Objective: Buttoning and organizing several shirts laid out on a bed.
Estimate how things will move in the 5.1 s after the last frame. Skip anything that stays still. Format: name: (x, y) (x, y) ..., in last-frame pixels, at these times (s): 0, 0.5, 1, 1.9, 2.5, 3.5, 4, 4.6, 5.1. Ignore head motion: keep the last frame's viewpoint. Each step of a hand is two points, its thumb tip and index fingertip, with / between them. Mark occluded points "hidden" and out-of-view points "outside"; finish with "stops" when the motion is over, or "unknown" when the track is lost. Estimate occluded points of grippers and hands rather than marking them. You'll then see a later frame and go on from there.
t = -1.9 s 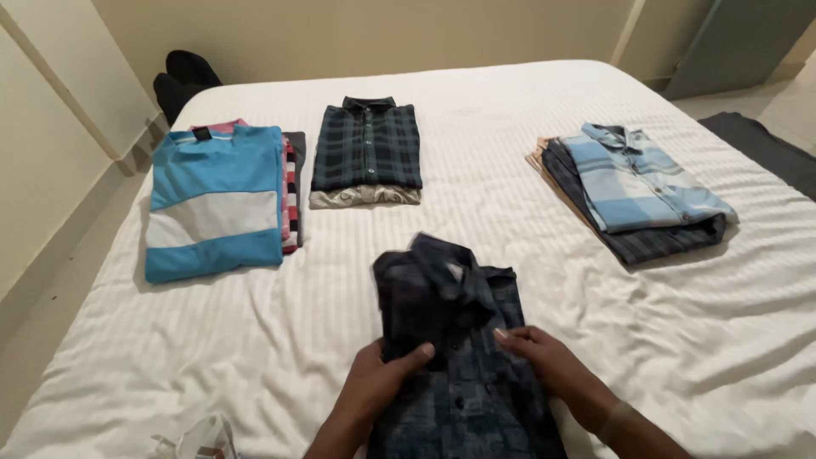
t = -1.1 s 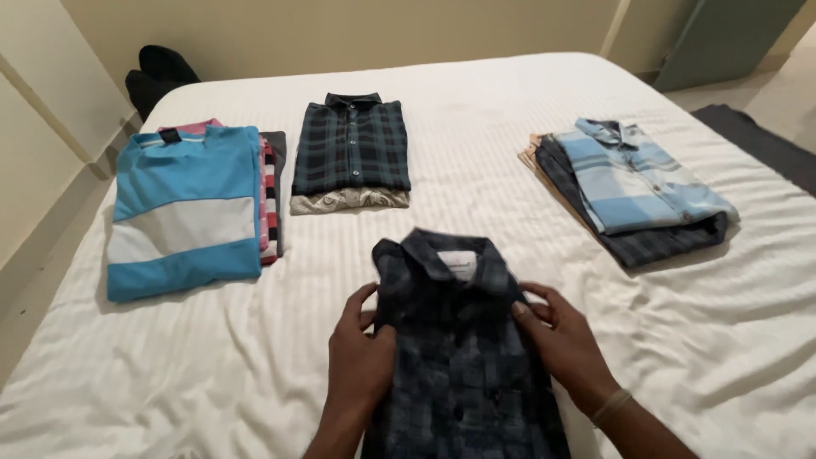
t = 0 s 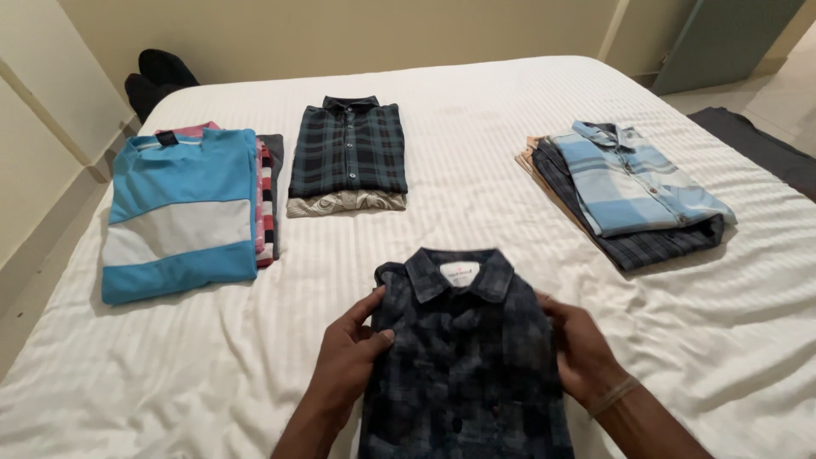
dark navy patterned shirt: (459, 382) (458, 387) (459, 385) (464, 377) (461, 378) (444, 323) (445, 340) (442, 361) (443, 349)
left hand: (392, 337)/(385, 290) (395, 340)/(388, 290) (400, 315)/(404, 298) (385, 303)/(387, 290) (385, 325)/(382, 304) (381, 338)/(343, 324) (382, 360)/(352, 347) (380, 334)/(351, 319) (371, 326)/(358, 327)
right hand: (539, 298)/(517, 291) (525, 294)/(500, 295) (522, 296)/(490, 292) (528, 289)/(518, 288) (516, 292)/(516, 285) (514, 294)/(530, 285) (503, 331)/(512, 332) (509, 293)/(505, 303) (482, 263)/(468, 272)

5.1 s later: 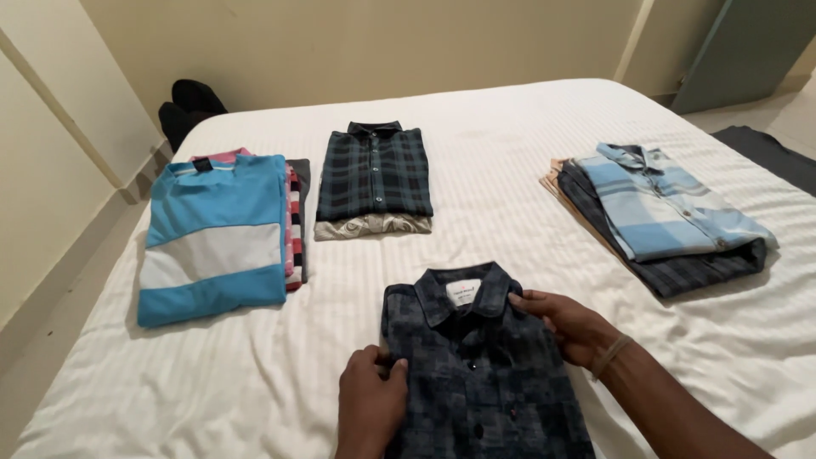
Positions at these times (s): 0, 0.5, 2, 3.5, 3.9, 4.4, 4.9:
dark navy patterned shirt: (476, 385) (474, 386) (470, 386) (463, 383) (460, 384) (462, 361) (451, 358)
left hand: (402, 360)/(388, 360) (389, 360)/(378, 362) (381, 358)/(375, 362) (383, 369)/(354, 328) (422, 365)/(379, 309) (434, 374)/(372, 334) (411, 408)/(399, 393)
right hand: (513, 296)/(499, 305) (530, 301)/(529, 298) (523, 286)/(510, 286) (519, 287)/(524, 270) (521, 301)/(520, 270) (511, 404)/(525, 353) (509, 367)/(497, 365)

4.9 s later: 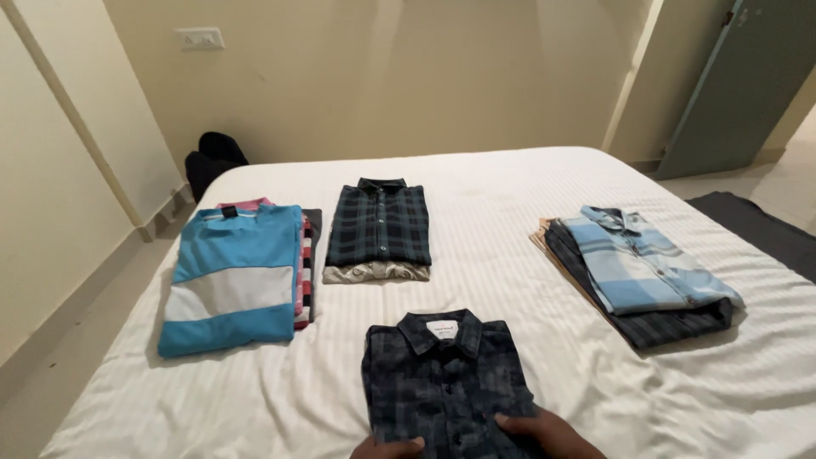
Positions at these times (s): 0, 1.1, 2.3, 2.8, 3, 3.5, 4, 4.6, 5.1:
dark navy patterned shirt: (449, 405) (447, 388) (376, 224) stops
light blue plaid shirt: (645, 260) (645, 260) (645, 260) (659, 258) (621, 278) (441, 424) (448, 429) (455, 424) (450, 452)
left hand: (409, 455)/(397, 440) (353, 333)/(368, 332) (425, 454)/(432, 447) outside/(427, 452) (406, 426)/(409, 412) (386, 406)/(350, 404) (386, 408)/(353, 371) (373, 389)/(326, 355) outside/(354, 437)
right hand: (503, 414)/(493, 413) (530, 337)/(529, 347) (627, 350)/(624, 341) (643, 284)/(634, 285) (578, 291)/(572, 294) (498, 419)/(501, 420) (516, 400)/(532, 398) (537, 382)/(554, 357) (532, 447)/(530, 405)

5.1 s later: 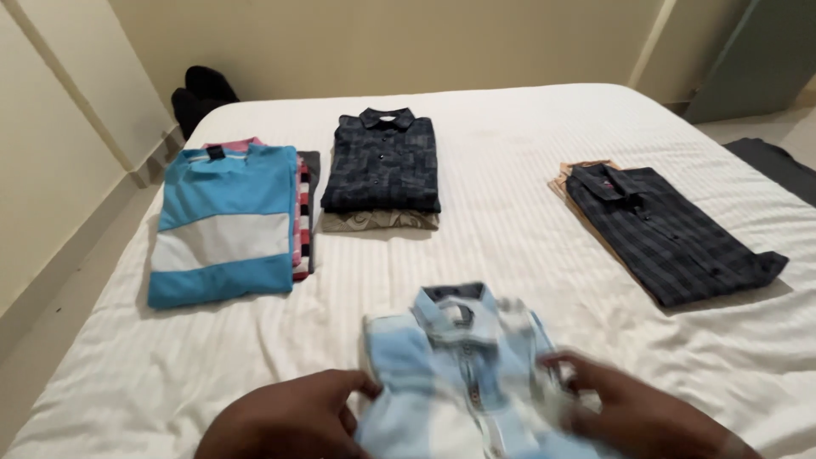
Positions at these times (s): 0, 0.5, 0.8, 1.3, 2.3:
light blue plaid shirt: (474, 402) (483, 408) (482, 417) (491, 426) (482, 434)
left hand: (373, 448)/(368, 381) (465, 399)/(460, 378) (472, 389)/(467, 370) (430, 354)/(404, 319) (415, 359)/(403, 350)
right hand: (555, 394)/(552, 352) (503, 381)/(502, 370) (492, 383)/(488, 363) (536, 348)/(549, 313) (553, 344)/(559, 330)

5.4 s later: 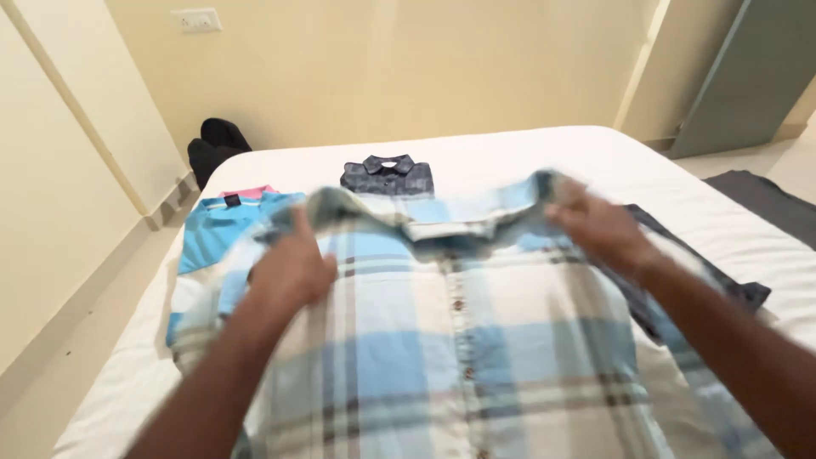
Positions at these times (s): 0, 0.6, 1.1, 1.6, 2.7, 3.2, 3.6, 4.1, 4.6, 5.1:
light blue plaid shirt: (464, 357) (448, 355) outside (443, 426) (448, 431) (444, 436) (447, 443) (441, 434) (444, 420) (442, 415)
left hand: (332, 256)/(288, 206) (264, 427)/(243, 434) outside/(245, 436) (369, 325)/(355, 316) (426, 370)/(423, 378) (434, 380)/(434, 388) (439, 371)/(444, 381) (385, 359)/(374, 322) (374, 331)/(342, 292) (443, 402)/(428, 367)
right hand: (548, 217)/(554, 207) (671, 384)/(677, 387) (604, 443)/(599, 416) (515, 315)/(516, 310) (440, 409)/(431, 403) (453, 381)/(444, 387) (451, 378)/(441, 389) (498, 345)/(499, 325) (495, 331)/(505, 292) (463, 390)/(451, 367)

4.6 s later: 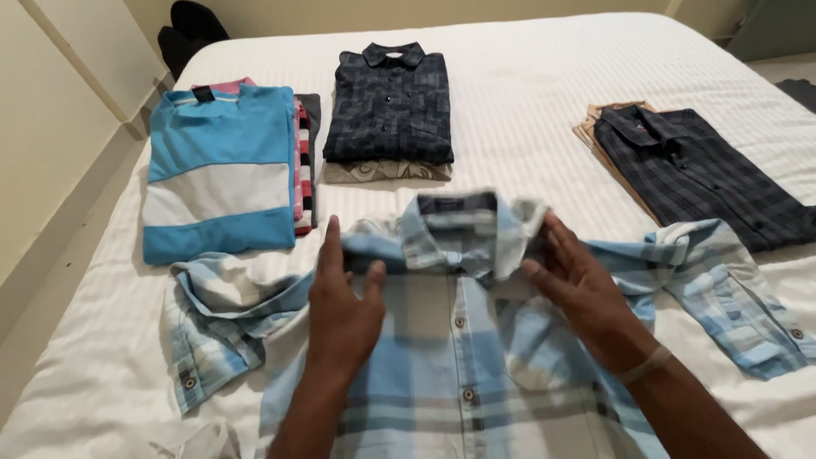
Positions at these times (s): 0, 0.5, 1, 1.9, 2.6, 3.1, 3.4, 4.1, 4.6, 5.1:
light blue plaid shirt: (465, 370) (462, 360) (466, 368) (463, 372) (461, 371) (463, 369) (464, 382) (470, 376) (470, 383) (480, 387)
left hand: (378, 265)/(334, 216) (462, 345)/(444, 304) (450, 319)/(437, 313) (456, 312)/(456, 319) (419, 301)/(417, 292) (406, 278)/(385, 238) (438, 363)/(443, 349) (465, 330)/(462, 334) (468, 338)/(467, 337) (483, 341)/(488, 336)
right hand: (531, 264)/(545, 215) (487, 332)/(473, 305) (485, 331)/(475, 313) (471, 321)/(465, 326) (506, 292)/(502, 280) (486, 259)/(486, 205) (509, 356)/(491, 332) (482, 346)/(471, 345) (481, 341)/(472, 349) (491, 343)/(478, 348)

